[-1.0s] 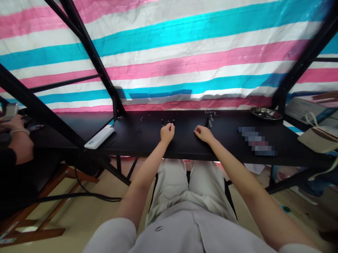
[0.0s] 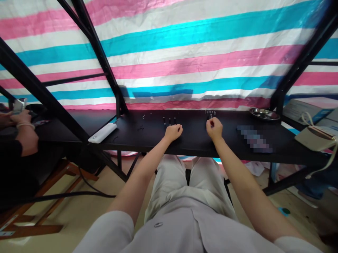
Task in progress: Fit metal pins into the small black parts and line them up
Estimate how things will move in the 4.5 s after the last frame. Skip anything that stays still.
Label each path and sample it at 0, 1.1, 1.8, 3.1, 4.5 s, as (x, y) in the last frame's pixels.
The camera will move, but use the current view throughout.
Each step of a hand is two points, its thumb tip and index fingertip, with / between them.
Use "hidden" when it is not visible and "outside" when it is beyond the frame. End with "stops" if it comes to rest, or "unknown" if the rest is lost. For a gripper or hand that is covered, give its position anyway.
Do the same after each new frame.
left hand: (181, 127)/(179, 131) (202, 131)/(201, 129) (208, 129)/(207, 119) (206, 125)/(204, 125) (200, 121)/(202, 121)

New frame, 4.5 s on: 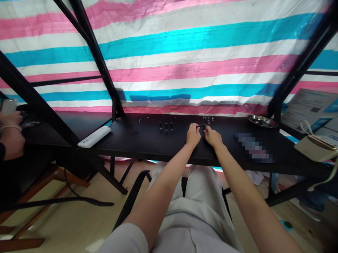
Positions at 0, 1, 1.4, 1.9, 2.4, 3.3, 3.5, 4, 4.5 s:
small black cylindrical part: (202, 126) (204, 130) (203, 130) (202, 132) (201, 131) (176, 127) stops
left hand: (198, 128)/(199, 127) (200, 128)/(202, 126) (200, 127)/(202, 128) (202, 130)/(203, 131) (193, 132)/(193, 128) (164, 128)/(165, 125) (164, 128)/(165, 126) (165, 129)/(166, 127) (166, 130)/(168, 129)
right hand: (205, 131)/(205, 130) (204, 131)/(205, 130) (202, 133)/(202, 133) (201, 135)/(201, 136) (198, 135)/(201, 136) (174, 130)/(176, 130) (174, 130)/(176, 129) (183, 134)/(185, 133) (205, 131)/(211, 131)

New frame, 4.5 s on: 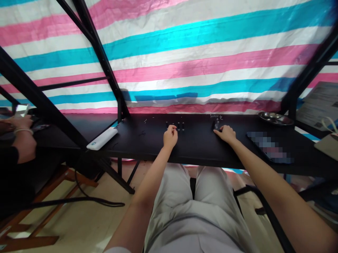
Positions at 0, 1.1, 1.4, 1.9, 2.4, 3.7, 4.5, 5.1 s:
small black cylindrical part: hidden (219, 126) (220, 125) (210, 126) (201, 130) (201, 134) (197, 128) (188, 126)
left hand: (174, 131)/(177, 129) (213, 129)/(214, 119) (214, 127)/(215, 123) (201, 126)/(203, 125) (195, 129)/(196, 127) (199, 135)/(198, 134) (179, 124)/(183, 124) (180, 124)/(184, 125)
right hand: (214, 130)/(220, 130) (217, 131)/(219, 131) (218, 130)/(219, 131) (208, 132)/(208, 132) (203, 135)/(203, 135) (202, 135)/(200, 134) (195, 131)/(196, 132) (187, 131)/(188, 129)

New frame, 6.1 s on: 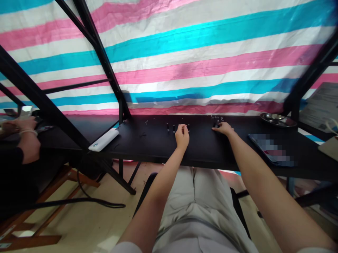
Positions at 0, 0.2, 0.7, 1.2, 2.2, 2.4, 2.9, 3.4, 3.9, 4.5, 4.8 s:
small black cylindrical part: (215, 124) (215, 125) (200, 136) (198, 134) (199, 135) (199, 135) (198, 134) (197, 128) stops
left hand: (185, 127)/(187, 127) (186, 127)/(188, 127) (197, 136)/(200, 130) (194, 131)/(195, 128) (197, 135)/(197, 134) (197, 136)/(197, 135) (197, 133)/(196, 133) unknown
right hand: (212, 128)/(217, 126) (211, 127)/(213, 127) (198, 138)/(199, 139) (198, 136)/(198, 137) (198, 137)/(197, 132) (198, 138)/(198, 133) (199, 136)/(198, 136) (195, 132)/(195, 132) (193, 131)/(196, 130) (205, 141)/(206, 136) (205, 141)/(206, 135)

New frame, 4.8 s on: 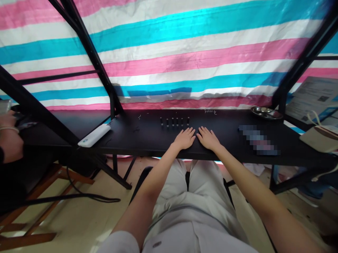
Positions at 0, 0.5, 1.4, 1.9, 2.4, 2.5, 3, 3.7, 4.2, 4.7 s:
small black cylindrical part: (188, 122) (188, 122) (188, 122) (188, 122) (188, 122) (188, 122) (188, 121) (194, 126) (195, 124) (192, 123)
right hand: (197, 134)/(198, 129) (198, 135)/(198, 129) (198, 135)/(198, 129) (197, 135)/(198, 129) (197, 135)/(198, 129) (197, 135)/(197, 129) (186, 127)/(188, 123) (192, 127)/(190, 126) (194, 127)/(191, 125) (194, 125)/(192, 123)

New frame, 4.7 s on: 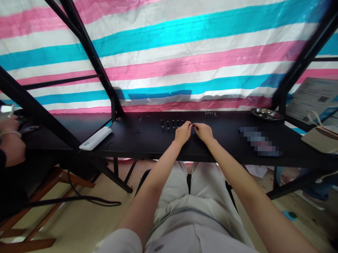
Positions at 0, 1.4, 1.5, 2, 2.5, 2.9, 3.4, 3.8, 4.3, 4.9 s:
small black cylindrical part: (193, 125) (193, 123) (194, 123) (199, 126) (198, 126) (197, 127) (195, 126) (192, 126) (187, 124) (189, 124)
left hand: (192, 126)/(192, 125) (189, 126)/(191, 122) (190, 126)/(191, 122) (195, 128)/(197, 125) (194, 127)/(195, 125) (192, 126)/(193, 127) (189, 124)/(190, 127) (186, 122)/(188, 127) (182, 121)/(184, 125) (184, 122)/(185, 126)
right hand: (194, 127)/(192, 125) (199, 123)/(196, 124) (200, 121)/(197, 126) (205, 117)/(203, 128) (203, 117)/(201, 128) (201, 118)/(202, 129) (199, 120)/(201, 129) (197, 121)/(198, 128) (192, 127)/(189, 124) (195, 124)/(192, 121)

